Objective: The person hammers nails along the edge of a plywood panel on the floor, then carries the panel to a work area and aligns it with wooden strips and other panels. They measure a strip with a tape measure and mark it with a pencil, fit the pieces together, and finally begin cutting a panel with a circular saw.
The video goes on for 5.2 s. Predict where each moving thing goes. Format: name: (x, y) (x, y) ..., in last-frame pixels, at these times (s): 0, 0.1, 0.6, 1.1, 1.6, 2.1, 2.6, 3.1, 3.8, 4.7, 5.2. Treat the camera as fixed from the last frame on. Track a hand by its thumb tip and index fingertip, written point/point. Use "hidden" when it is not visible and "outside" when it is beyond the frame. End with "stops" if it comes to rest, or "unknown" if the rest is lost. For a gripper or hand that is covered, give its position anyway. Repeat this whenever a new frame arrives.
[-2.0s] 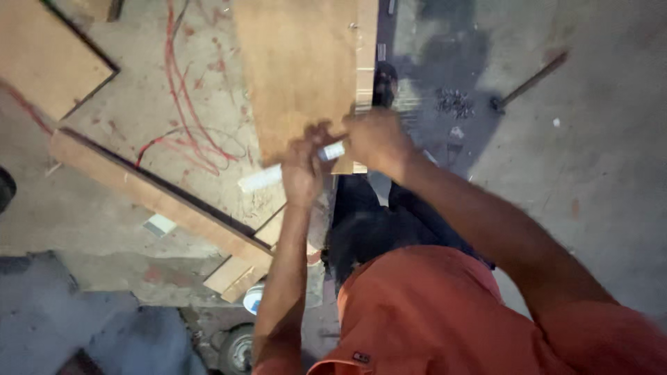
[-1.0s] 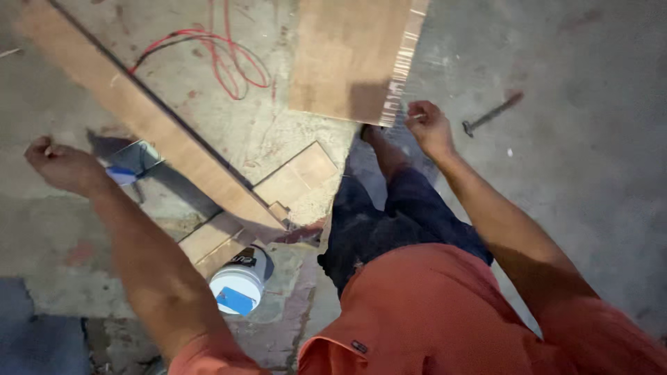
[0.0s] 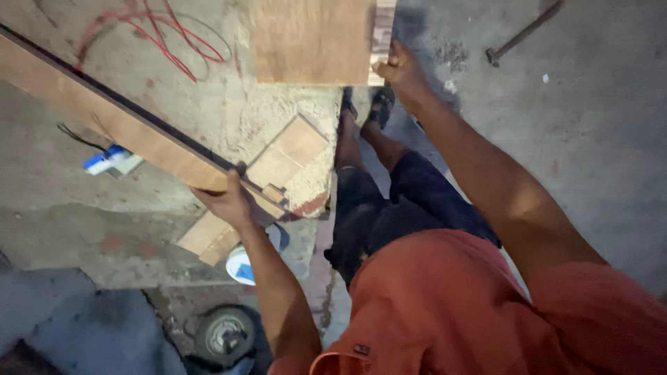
long plywood T-square guide: (109, 120) (110, 121) (126, 133) (118, 104) outside (332, 26) (328, 60) (336, 66) (339, 63) outside outside
left hand: (235, 176)/(196, 181) (231, 173)/(191, 181) (245, 206)/(201, 211) (258, 203)/(203, 200) (345, 77)/(291, 40) (355, 57)/(301, 17) (359, 140)/(324, 89) (364, 133)/(339, 88) (368, 135)/(342, 86) (359, 139)/(337, 88) outside
right hand: (370, 59)/(380, 29) (368, 60)/(373, 32) (369, 74)/(373, 43) (366, 59)/(368, 29) (362, 62)/(366, 31) (359, 69)/(362, 45) (352, 90)/(362, 57) (351, 95)/(355, 76) (356, 93)/(360, 64) (346, 112)/(367, 60) (348, 111)/(359, 73)

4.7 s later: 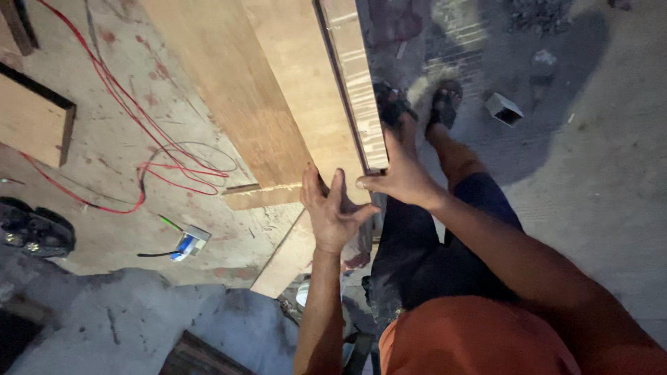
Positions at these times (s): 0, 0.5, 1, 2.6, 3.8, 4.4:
long plywood T-square guide: (297, 63) (285, 10) outside outside (342, 116) outside
left hand: (380, 209)/(339, 171) (271, 13)/outside outside outside (310, 65)/(300, 59) (316, 42)/(295, 6)
right hand: (360, 183)/(375, 121) (360, 185)/(370, 134) (363, 195)/(372, 155) (365, 176)/(374, 125) (368, 171)/(381, 120) (367, 158)/(368, 111)

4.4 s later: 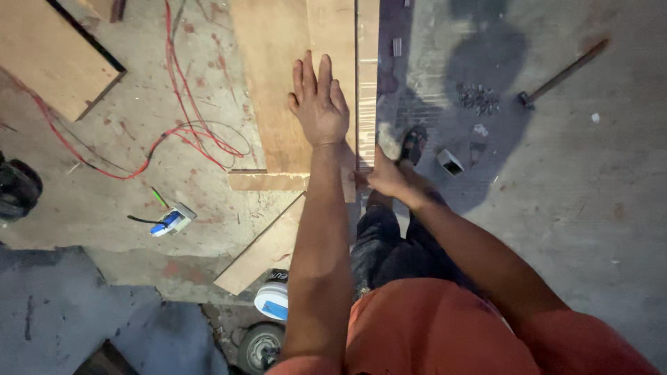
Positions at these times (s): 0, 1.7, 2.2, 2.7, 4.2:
long plywood T-square guide: (331, 36) (350, 24) stops
red circular saw with wooden base plate: hidden hidden outside outside (583, 199)
red power cord: (193, 127) (193, 127) (193, 127) (171, 108) (274, 340)
left hand: (335, 81)/(327, 55) (353, 64)/(340, 32) (356, 57)/(346, 32) (345, 44)/(333, 12) outside/(256, 347)

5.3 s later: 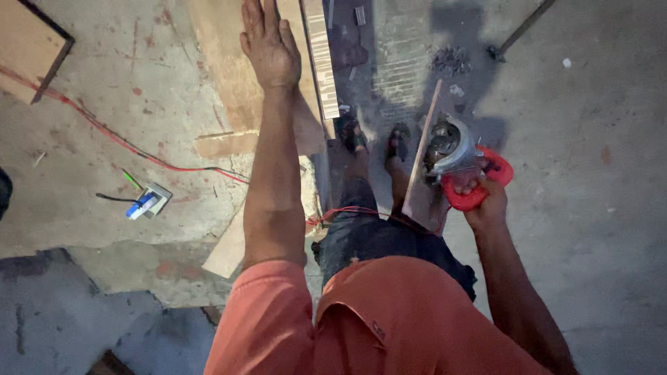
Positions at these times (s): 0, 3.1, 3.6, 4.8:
red circular saw with wooden base plate: (459, 161) (388, 135) (387, 125) (385, 89)
left hand: (283, 6)/outside (290, 27)/(284, 23) (287, 22)/(277, 7) (289, 23)/outside
right hand: (481, 179)/(482, 167) (367, 183)/(375, 173) (367, 173)/(374, 163) (367, 137)/(375, 126)

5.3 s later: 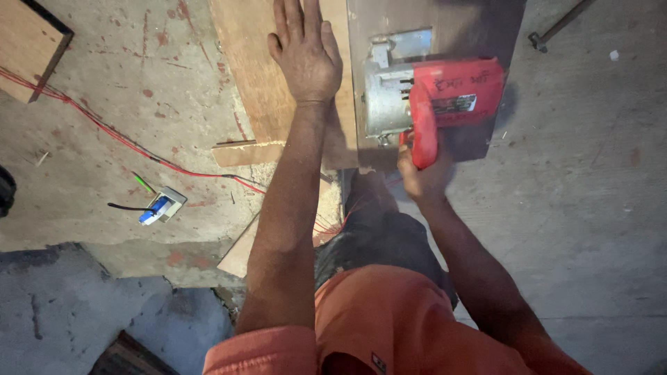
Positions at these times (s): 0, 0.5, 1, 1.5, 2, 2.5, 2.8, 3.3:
red circular saw with wooden base plate: (430, 97) (436, 80) (441, 58) (444, 39) (447, 31) (448, 25) (449, 22) (452, 17)
left hand: (324, 27)/outside (327, 27)/outside (331, 25)/outside (333, 26)/outside (335, 32)/outside (336, 37)/(321, 3) (337, 40)/(322, 6) (341, 41)/(328, 7)
right hand: (403, 149)/(413, 136) (408, 136)/(419, 121) (412, 112)/(424, 98) (418, 97)/(429, 79) (414, 84)/(428, 66) (417, 74)/(431, 55) (417, 69)/(432, 51) (427, 54)/(442, 34)

